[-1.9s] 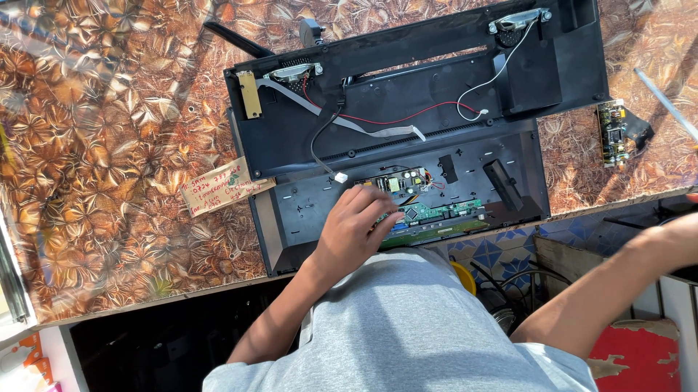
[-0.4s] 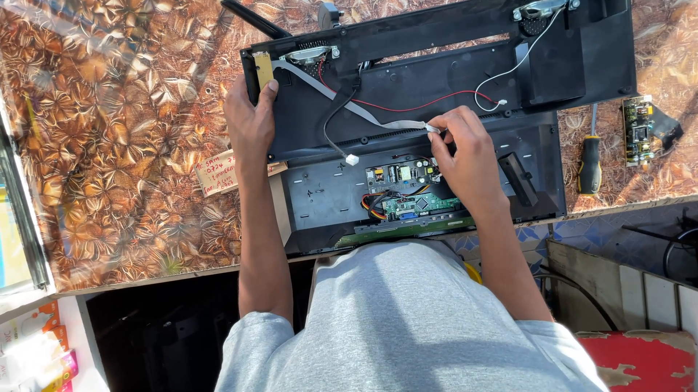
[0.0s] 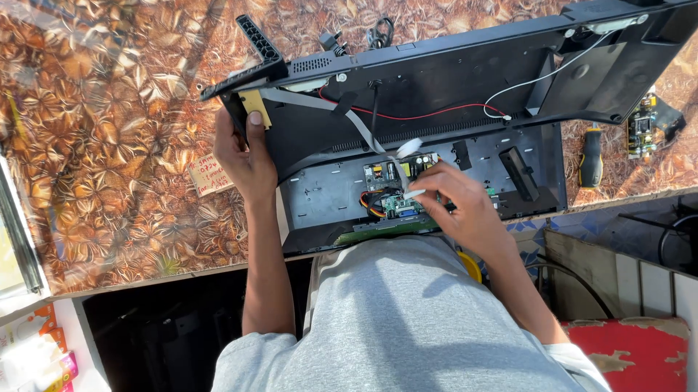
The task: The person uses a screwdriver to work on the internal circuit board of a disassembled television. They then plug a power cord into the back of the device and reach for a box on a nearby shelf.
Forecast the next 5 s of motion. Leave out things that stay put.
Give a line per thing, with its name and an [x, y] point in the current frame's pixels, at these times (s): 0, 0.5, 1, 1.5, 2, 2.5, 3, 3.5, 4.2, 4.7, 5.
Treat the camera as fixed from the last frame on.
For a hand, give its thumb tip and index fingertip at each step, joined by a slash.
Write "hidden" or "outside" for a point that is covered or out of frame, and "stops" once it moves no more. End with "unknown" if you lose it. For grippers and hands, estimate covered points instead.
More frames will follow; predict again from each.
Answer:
black plastic TV back cover: [447, 85] [447, 103] [449, 121] [450, 124] [450, 125] [448, 125] [451, 125] [448, 123] [447, 126] [445, 126] [441, 127]
gray ribbon cable: [356, 120] [374, 151] [388, 172] [386, 179] [391, 180] stops
left hand: [247, 116]/[251, 108] [258, 154]/[251, 150] [252, 171]/[248, 156] [257, 179]/[256, 164] [266, 193]/[258, 165] [264, 179]/[256, 161] [266, 183]/[257, 167] [265, 191]/[257, 166] [264, 184]/[260, 162] [265, 178]/[261, 158] [263, 172]/[259, 154]
right hand: [415, 196]/[408, 189] [413, 206]/[404, 197] [399, 206]/[400, 193] [392, 212]/[393, 212] [409, 207]/[410, 205] [405, 207]/[409, 206] [405, 205]/[413, 209] [406, 208]/[414, 208] [413, 208]/[419, 205] stops

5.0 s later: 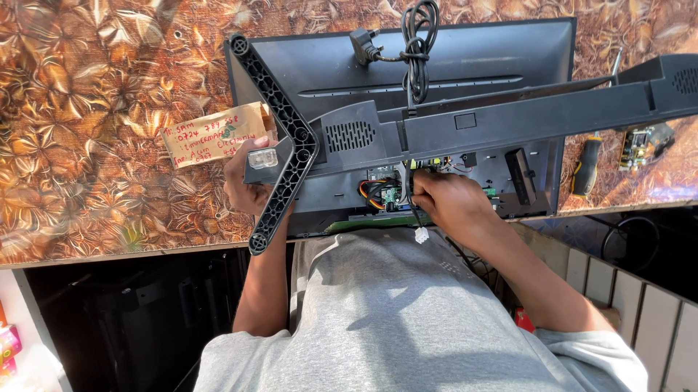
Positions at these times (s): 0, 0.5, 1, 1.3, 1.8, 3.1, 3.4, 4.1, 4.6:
black plastic TV back cover: [478, 125] [483, 120] [485, 118] [483, 118] [480, 118] [487, 138] [492, 127] [496, 76] [475, 79]
black power cord with plug: [417, 59] [417, 59] [417, 59] [417, 59] [417, 59] [416, 24] outside [623, 254] [485, 315]
gray ribbon cable: [401, 174] [403, 174] [402, 173] [399, 157] stops
left hand: [269, 154]/[261, 130] [275, 164]/[263, 139] [279, 171]/[263, 140] [276, 164]/[261, 140] [273, 156]/[261, 140] [278, 201]/[278, 159] [265, 190]/[278, 149] [279, 109]/[283, 106] [355, 288]/[342, 237]
right hand: [419, 197]/[425, 198] [434, 227]/[413, 213] [437, 225]/[412, 218] [427, 215]/[408, 206] [428, 221]/[411, 207] [447, 86]/[428, 67] outside [592, 349]/[682, 302] [518, 376]/[506, 364]

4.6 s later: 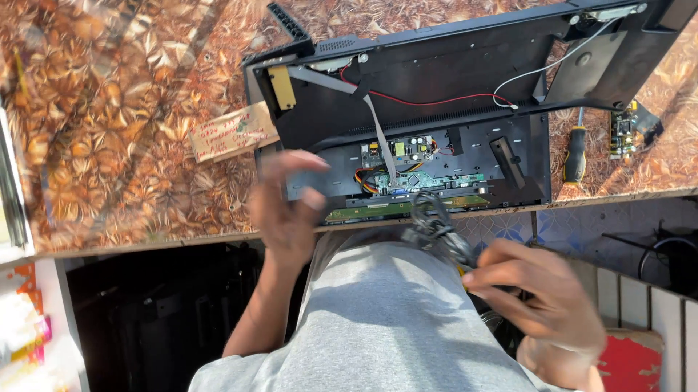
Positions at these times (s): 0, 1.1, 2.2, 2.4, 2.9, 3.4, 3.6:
black power cord with plug: [442, 234] [454, 286] [383, 288] [377, 292] [387, 290] [411, 275] [411, 262]
left hand: [321, 197]/[315, 166] [469, 324]/[456, 291] [386, 322]/[378, 290] [373, 323]/[375, 289] [387, 312]/[381, 291] [415, 298]/[407, 274] [394, 277]/[408, 278]
right hand: [478, 294]/[466, 283] [466, 325]/[474, 300] [387, 310]/[389, 308] [382, 310]/[381, 306] [383, 306]/[393, 306] [424, 283]/[426, 282] [414, 300]/[418, 298]

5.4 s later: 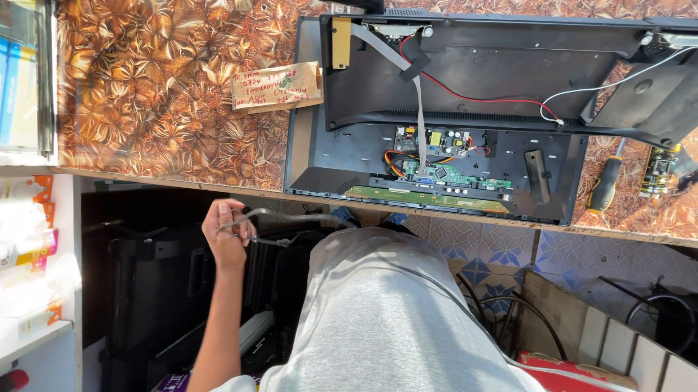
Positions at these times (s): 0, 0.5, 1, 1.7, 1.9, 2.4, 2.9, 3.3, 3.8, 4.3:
black power cord with plug: [344, 223] [426, 310] [420, 290] [407, 296] [428, 267] [408, 205] [402, 209] [404, 206] [401, 211] [405, 214]
left hand: [221, 207]/[238, 211] outside/[400, 358] [360, 223]/[372, 204] [379, 177]/[389, 166] [363, 143]/[369, 133] [391, 129]/[394, 122] [392, 133]/[394, 126] [389, 126]/[385, 132] [390, 130]/[388, 128] [395, 139]/[394, 137]

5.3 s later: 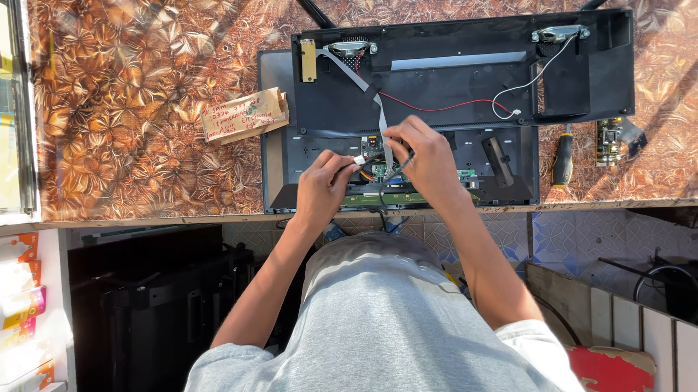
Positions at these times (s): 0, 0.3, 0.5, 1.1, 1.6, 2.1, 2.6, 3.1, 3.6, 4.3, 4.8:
black power cord with plug: [382, 212] [379, 218] [377, 219] [372, 220] [370, 226] [369, 226] [372, 225] [373, 223] [384, 225] stops
left hand: [355, 164]/[353, 162] [334, 161]/[331, 169] [332, 162]/[325, 159] [342, 146]/[340, 156] [345, 146]/[350, 144] [348, 142]/[347, 143] [349, 139]/[346, 136] [353, 134]/[347, 134] [355, 133]/[348, 134] [356, 135]/[348, 134] [355, 133]/[350, 128]
right hand: [387, 137]/[382, 134] [362, 136]/[367, 126] [366, 136]/[371, 132] [374, 147]/[383, 149] [370, 147]/[377, 147] [370, 148]/[375, 148] [371, 147]/[375, 145] [405, 142]/[397, 140] [440, 173]/[431, 151] [435, 171]/[425, 167] [437, 169]/[429, 169]

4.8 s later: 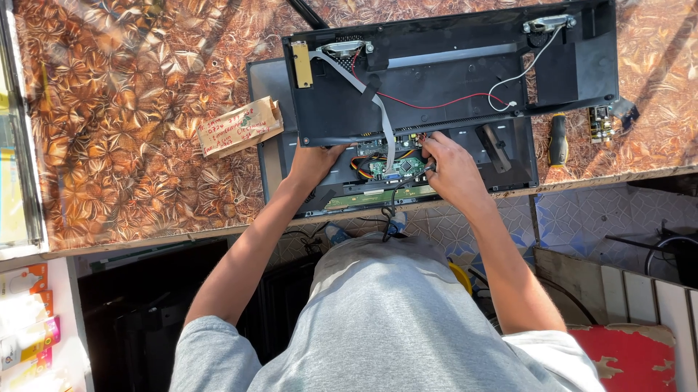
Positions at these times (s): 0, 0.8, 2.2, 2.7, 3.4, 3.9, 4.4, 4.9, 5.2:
black power cord with plug: [389, 221] [389, 218] [308, 224] [311, 220] [306, 214] [302, 235] [233, 287] [172, 313] [211, 267]
left hand: [349, 134]/[343, 129] [347, 135]/[341, 132] [381, 189]/[383, 174] [377, 183]/[384, 174] [415, 219]/[392, 172] [337, 237]/[332, 211] [253, 289]/[236, 263] [59, 324]/[26, 322] outside
right hand: [432, 161]/[425, 162] [428, 164]/[422, 161] [403, 177]/[392, 175] [404, 183]/[394, 179] [397, 200]/[390, 168] [346, 257]/[336, 228] [281, 277]/[237, 245] [237, 285]/[203, 264] [233, 299]/[203, 288]

